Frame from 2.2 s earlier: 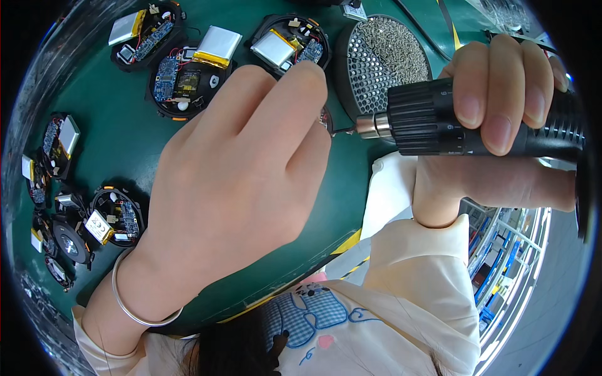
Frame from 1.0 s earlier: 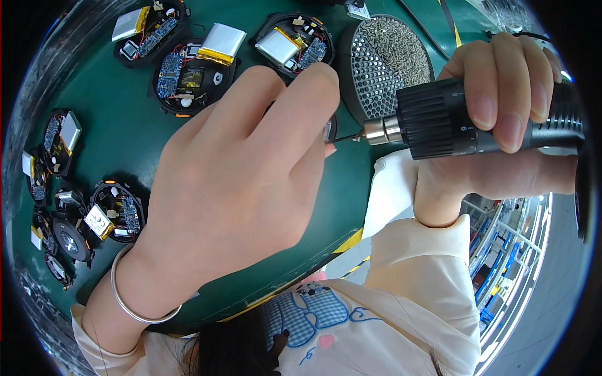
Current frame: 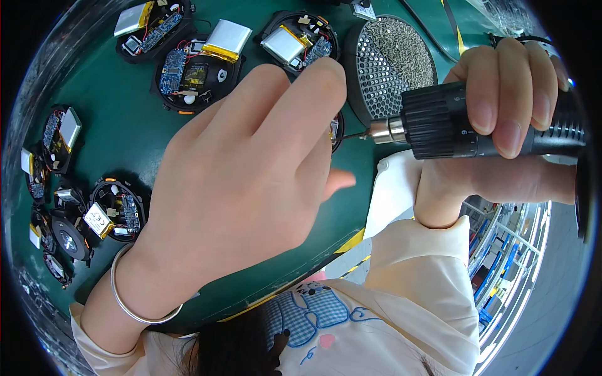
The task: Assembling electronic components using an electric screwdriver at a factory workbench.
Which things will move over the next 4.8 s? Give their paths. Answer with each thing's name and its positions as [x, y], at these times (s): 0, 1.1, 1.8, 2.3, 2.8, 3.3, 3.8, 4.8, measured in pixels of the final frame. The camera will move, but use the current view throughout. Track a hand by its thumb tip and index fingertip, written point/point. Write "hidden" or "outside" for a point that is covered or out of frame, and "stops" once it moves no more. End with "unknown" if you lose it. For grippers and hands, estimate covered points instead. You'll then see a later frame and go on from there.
black electric screwdriver: [472, 119] hidden hidden [473, 141] [488, 140] [489, 151] [468, 150] [453, 164]
round black watch assembly with battery: [330, 130] hidden hidden [291, 133] [294, 132] [294, 132] [286, 123] [311, 142]
left hand: [309, 178]/[318, 125] [305, 185]/[317, 131] [289, 160]/[310, 123] [315, 178]/[344, 168] [302, 170]/[320, 157] [306, 175]/[313, 167] [330, 173]/[359, 108] [288, 166]/[311, 138]

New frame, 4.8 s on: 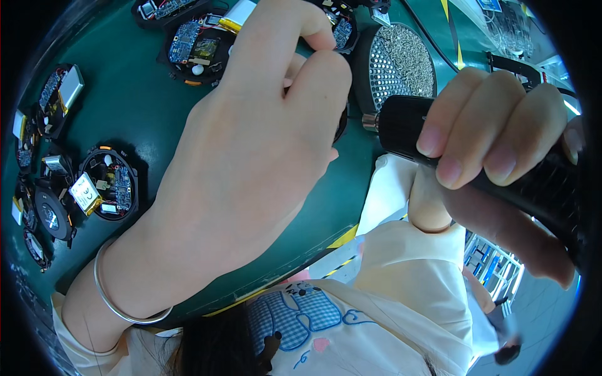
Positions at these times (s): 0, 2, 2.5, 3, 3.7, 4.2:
black electric screwdriver: [463, 149] [469, 122] [495, 107] [509, 101] [493, 137] [477, 140]
round black watch assembly with battery: [329, 118] [329, 113] [295, 81] stops
round black watch assembly with battery: hidden hidden hidden [241, 178] [333, 128] [336, 128]
round black watch assembly with battery: [107, 182] [107, 182] [107, 182] [125, 184] [214, 103] [231, 108]
left hand: [298, 144]/[334, 109] [288, 125]/[331, 72] [299, 112]/[333, 49] [248, 247]/[215, 202] [296, 168]/[320, 118] [299, 166]/[336, 112]
right hand: [534, 295]/[565, 160] [555, 281]/[572, 129] unknown

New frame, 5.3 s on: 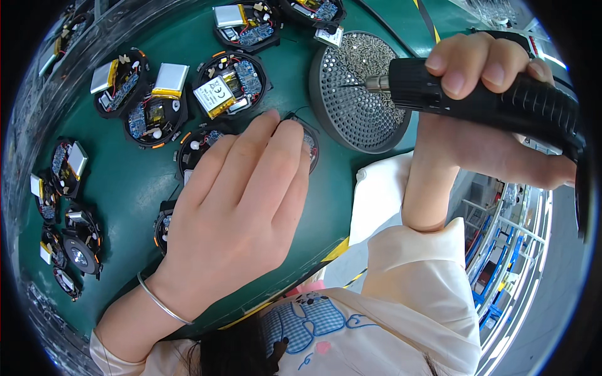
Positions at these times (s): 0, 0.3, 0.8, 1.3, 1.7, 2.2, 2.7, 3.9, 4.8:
black electric screwdriver: [466, 94] [454, 93] [453, 136] [438, 145] [428, 169] [463, 100] [463, 106] [428, 147] [428, 136]
left hand: [265, 183]/[302, 145] [279, 194]/[304, 154] [264, 187]/[282, 143] [268, 188]/[288, 143] [270, 187]/[287, 143] [264, 190]/[290, 147] [268, 186]/[295, 145] [278, 188]/[294, 146] [280, 189]/[299, 145]
right hand: [560, 211]/[549, 82] [558, 209]/[532, 63] [560, 227]/[537, 132] [548, 217]/[473, 161] [480, 269]/[414, 190] [559, 219]/[546, 99] [556, 240]/[558, 106] unknown

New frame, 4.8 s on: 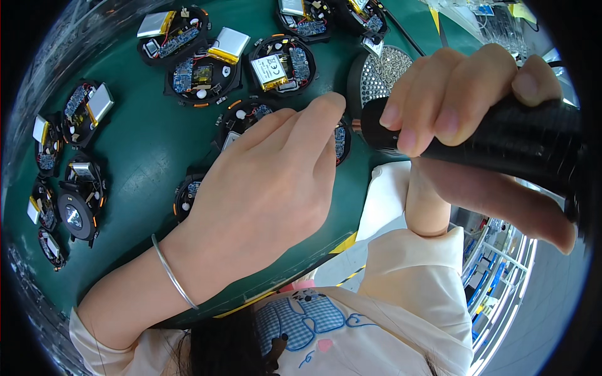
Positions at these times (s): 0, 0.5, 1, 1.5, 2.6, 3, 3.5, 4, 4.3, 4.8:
black electric screwdriver: [456, 134] [466, 141] [498, 126] [497, 129] [470, 135] [462, 162] [456, 167] [445, 173] [464, 159] [468, 167]
round black watch assembly with battery: [334, 141] [336, 143] [329, 143] [276, 45] stops
round black watch assembly with battery: [243, 123] [243, 123] [243, 123] [239, 138] [322, 142] [324, 140] [328, 140] [324, 139] [326, 133] [328, 134]
left hand: [301, 175]/[330, 135] [298, 175]/[329, 139] [301, 179]/[346, 139] [237, 173]/[253, 117] [312, 181]/[340, 138] [315, 183]/[337, 135] [315, 182]/[342, 137] [313, 177]/[340, 131] [329, 174]/[346, 146] [334, 173]/[337, 161]
right hand: [538, 277]/[546, 96] [540, 269]/[546, 95] [568, 211]/[568, 121] [544, 224]/[551, 126] [536, 270]/[554, 155] [529, 278]/[537, 175] [523, 293]/[521, 190] [487, 318]/[485, 222] [564, 243]/[560, 142] [568, 237]/[561, 155]

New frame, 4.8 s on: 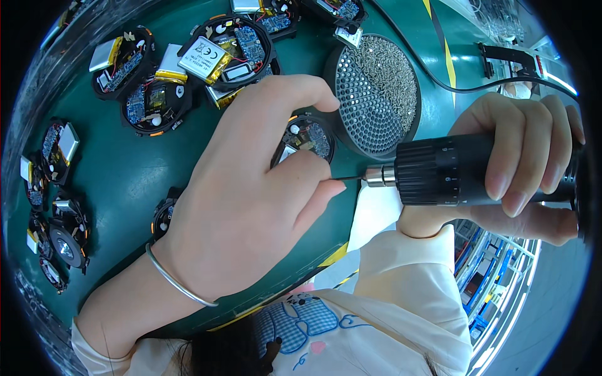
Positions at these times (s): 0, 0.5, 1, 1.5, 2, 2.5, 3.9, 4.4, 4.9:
black electric screwdriver: [470, 169] [467, 173] [457, 158] [448, 175] [475, 127] hidden hidden [487, 117] [473, 120]
round black watch assembly with battery: [305, 143] [317, 150] [300, 147] [303, 154] [301, 149] [306, 151] [312, 149] [227, 26] [252, 5]
round black watch assembly with battery: [168, 216] [168, 216] [168, 216] [168, 216] [168, 216] [168, 216] [168, 216] [168, 216] [226, 214]
left hand: [316, 185]/[315, 174] [322, 199]/[322, 177] [294, 182]/[357, 122] [303, 186]/[332, 122] [309, 198]/[327, 161] [289, 187]/[321, 153] [290, 183]/[318, 142] [206, 70]/outside [242, 263]/[247, 216]

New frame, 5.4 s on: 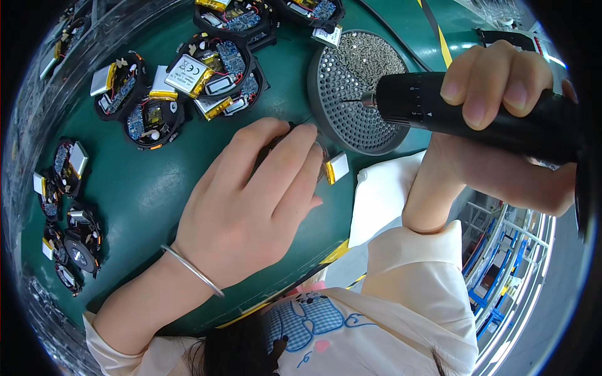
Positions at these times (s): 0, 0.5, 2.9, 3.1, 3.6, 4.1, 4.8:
black electric screwdriver: [456, 106] [474, 137] [459, 147] [462, 141] [455, 138] [431, 176] [461, 149]
round black watch assembly with battery: [294, 158] [300, 156] [304, 149] [301, 149] [301, 148] [306, 145] [299, 155]
left hand: [299, 203]/[312, 153] [298, 204]/[312, 153] [291, 179]/[306, 150] [296, 182]/[305, 150] [311, 199]/[309, 150] [312, 197]/[316, 146] [307, 184]/[307, 168]
right hand: [575, 206]/[565, 116] [563, 229]/[550, 164] unknown

